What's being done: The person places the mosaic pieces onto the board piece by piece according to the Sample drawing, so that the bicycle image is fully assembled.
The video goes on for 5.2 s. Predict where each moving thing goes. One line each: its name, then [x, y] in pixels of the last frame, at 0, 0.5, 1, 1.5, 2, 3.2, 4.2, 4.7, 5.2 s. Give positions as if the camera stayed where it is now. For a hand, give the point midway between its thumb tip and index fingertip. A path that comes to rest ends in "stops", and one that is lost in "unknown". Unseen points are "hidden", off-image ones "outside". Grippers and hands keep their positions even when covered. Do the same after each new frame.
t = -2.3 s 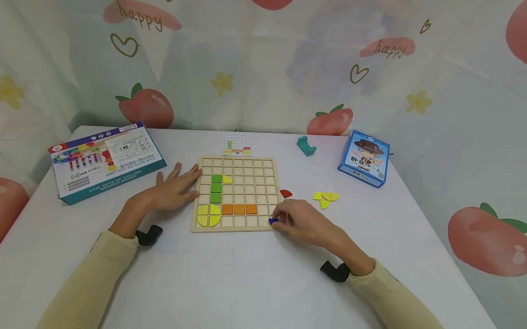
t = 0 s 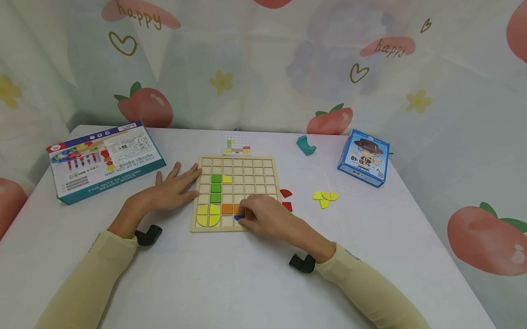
yellow quarter-circle piece: [318, 196] [318, 196] [318, 196] hidden hidden [317, 195] [311, 196] [305, 196] [305, 196]
right hand: [249, 221] [249, 221] [266, 213] [288, 203] [306, 198] [330, 197] [320, 199] stops

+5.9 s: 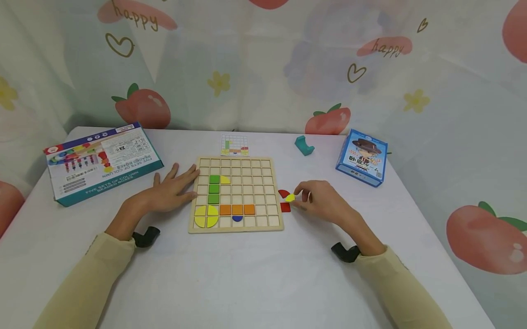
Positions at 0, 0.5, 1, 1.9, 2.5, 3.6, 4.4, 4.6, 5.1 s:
yellow quarter-circle piece: [290, 198] [268, 207] [261, 210] stops
yellow quarter-circle piece: [316, 206] [316, 206] [316, 206] [316, 206] [316, 206] [315, 206] [309, 207] [299, 208] [277, 218]
right hand: [303, 201] [281, 209] [272, 212] [283, 206] [317, 197] [323, 208] [318, 209] [309, 210] [286, 221]

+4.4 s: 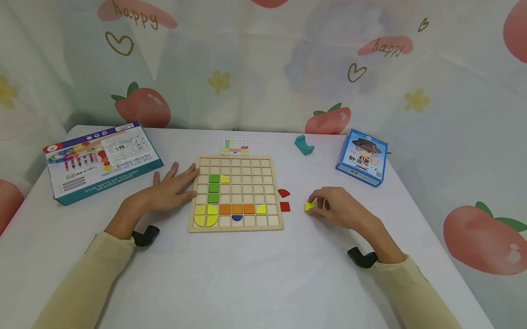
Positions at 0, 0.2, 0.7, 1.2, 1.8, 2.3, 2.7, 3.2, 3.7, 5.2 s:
yellow quarter-circle piece: [309, 207] [299, 207] [277, 217] [274, 220] stops
yellow quarter-circle piece: [324, 195] [324, 195] [324, 195] [324, 195] [324, 195] [324, 195] [324, 195] [324, 195] [324, 195] [286, 209]
right hand: [318, 209] [308, 210] [285, 220] [282, 222] [281, 223] [288, 218] [312, 201] [331, 199] [334, 199] [298, 212]

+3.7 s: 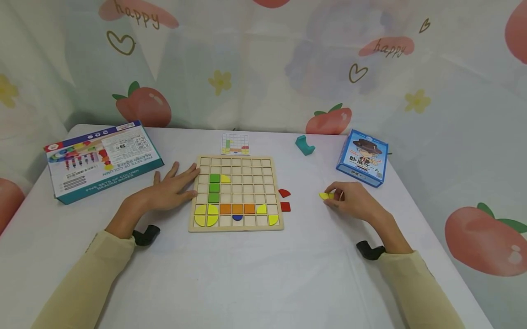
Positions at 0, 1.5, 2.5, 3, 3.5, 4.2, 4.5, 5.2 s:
yellow quarter-circle piece: [324, 196] [287, 209] [262, 218] stops
right hand: [335, 200] [299, 212] [274, 223] [273, 222] [272, 222] [280, 217] [300, 205] [340, 195]

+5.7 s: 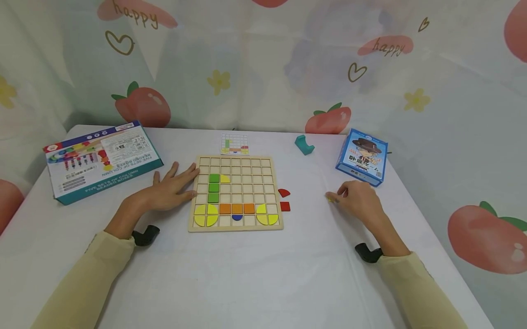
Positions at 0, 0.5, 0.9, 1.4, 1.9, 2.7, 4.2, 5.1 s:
yellow quarter-circle piece: [332, 199] [332, 195] [330, 195] [330, 195] [322, 194] [276, 207] [272, 209] [272, 209]
right hand: [342, 197] [339, 197] [338, 197] [339, 198] [331, 197] [284, 210] [290, 201] [297, 206]

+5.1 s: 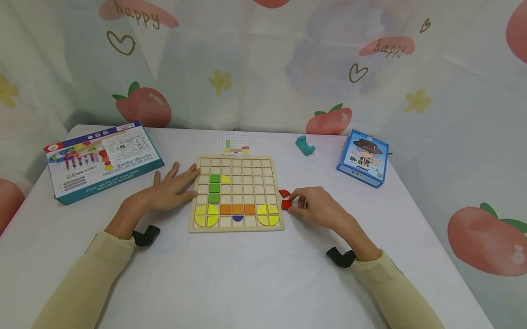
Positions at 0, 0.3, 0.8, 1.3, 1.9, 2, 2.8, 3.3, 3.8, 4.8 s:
red square piece: [287, 205] [282, 200] [274, 199] stops
red quarter-circle piece: [285, 193] [285, 193] hidden hidden hidden hidden [283, 191] [285, 192] [285, 193] [266, 195]
right hand: [298, 207] [295, 203] [286, 201] [284, 201] [282, 201] [282, 201] [296, 195] [297, 195] [297, 196] [278, 198]

